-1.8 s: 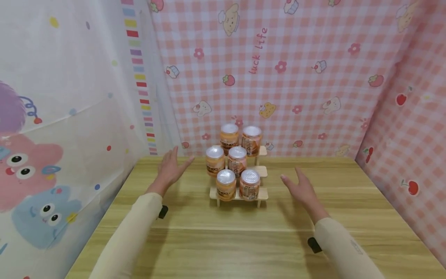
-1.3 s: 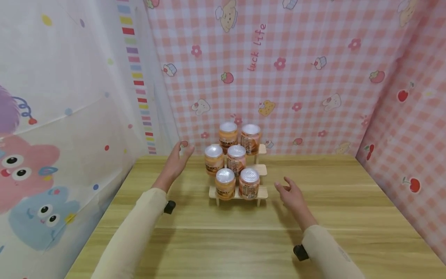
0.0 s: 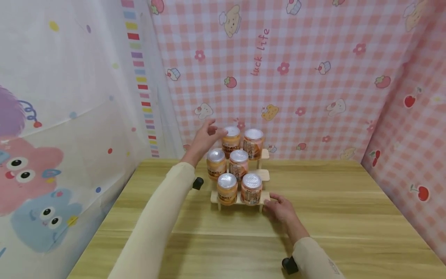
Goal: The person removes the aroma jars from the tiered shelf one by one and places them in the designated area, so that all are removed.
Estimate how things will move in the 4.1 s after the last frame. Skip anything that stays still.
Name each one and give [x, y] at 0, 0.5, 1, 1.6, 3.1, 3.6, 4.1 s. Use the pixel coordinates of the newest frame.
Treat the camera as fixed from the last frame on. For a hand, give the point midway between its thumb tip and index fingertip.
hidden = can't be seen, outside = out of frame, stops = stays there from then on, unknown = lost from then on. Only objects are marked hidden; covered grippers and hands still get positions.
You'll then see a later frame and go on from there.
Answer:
orange aroma jar with silver lid: [231, 139] [231, 139] [231, 139] [206, 117] [225, 220] stops
left hand: [220, 125] [229, 132] [231, 132] [206, 109] [225, 211] [226, 211] [221, 189]

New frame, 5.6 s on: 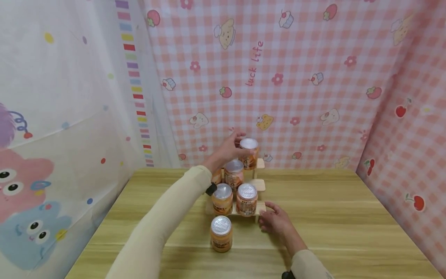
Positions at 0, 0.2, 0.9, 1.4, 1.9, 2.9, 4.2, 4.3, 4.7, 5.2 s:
peach-pink aroma jar with silver lid: [249, 153] [249, 153] [246, 140] [230, 128] [210, 149] [187, 214] [199, 229] stops
left hand: [248, 142] [249, 145] [245, 132] [229, 119] [210, 140] [188, 204] [197, 196] [197, 189] [205, 168] [211, 167]

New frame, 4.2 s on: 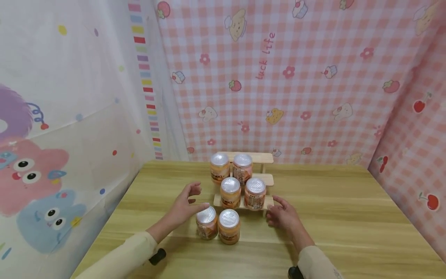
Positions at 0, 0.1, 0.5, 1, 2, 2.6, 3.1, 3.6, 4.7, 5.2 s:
orange aroma jar with silver lid: [220, 167] [220, 167] [220, 167] [220, 168] [214, 165] [196, 175] [184, 187] [178, 205] [181, 223] [181, 223]
left hand: [205, 190] [205, 183] [213, 162] [220, 162] [213, 159] [195, 169] [184, 181] [179, 198] [180, 189] [188, 166]

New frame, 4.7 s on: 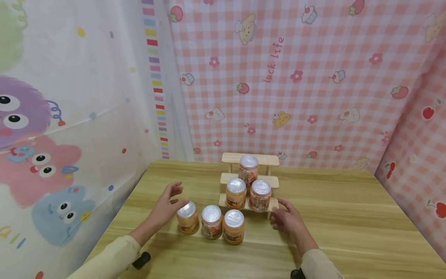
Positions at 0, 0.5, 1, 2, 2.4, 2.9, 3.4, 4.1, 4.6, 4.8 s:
peach-pink aroma jar with silver lid: [248, 169] [248, 169] [248, 169] [248, 169] [249, 168] [249, 169] [250, 166] [257, 159] [259, 183] [262, 195]
left hand: [186, 188] [195, 166] [213, 147] [226, 154] stops
right hand: [272, 201] [272, 201] [285, 196] [261, 159] [251, 160] [247, 162] [248, 158] [255, 151] [258, 174] [260, 187]

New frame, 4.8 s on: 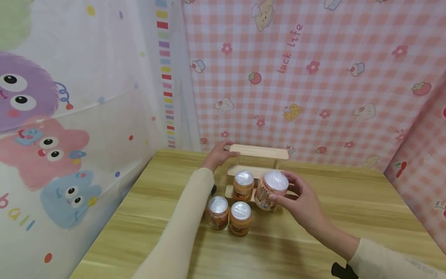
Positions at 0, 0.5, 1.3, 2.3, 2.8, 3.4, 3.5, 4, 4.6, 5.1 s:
peach-pink aroma jar with silver lid: [272, 190] [270, 214] [263, 220] stops
peach-pink aroma jar with silver lid: [269, 191] [269, 191] [269, 191] [269, 191] [271, 189] [271, 190] [273, 191] [288, 193] [293, 202] [296, 210]
right hand: [271, 182] [268, 206] [263, 211] [275, 180] [266, 179] [267, 181] [269, 182] [283, 184] [289, 192] [291, 200]

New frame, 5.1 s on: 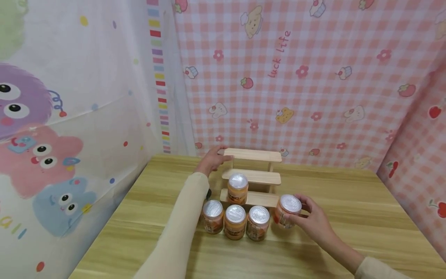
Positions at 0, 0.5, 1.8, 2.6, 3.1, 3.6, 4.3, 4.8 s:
peach-pink aroma jar with silver lid: [287, 211] [284, 222] stops
orange aroma jar with silver lid: [238, 189] [238, 189] [238, 189] [237, 189] [237, 189] [245, 185] [272, 182] [291, 186]
right hand: [285, 201] [281, 212] [262, 181] [236, 179] [236, 181] [243, 177] [270, 174] [290, 177]

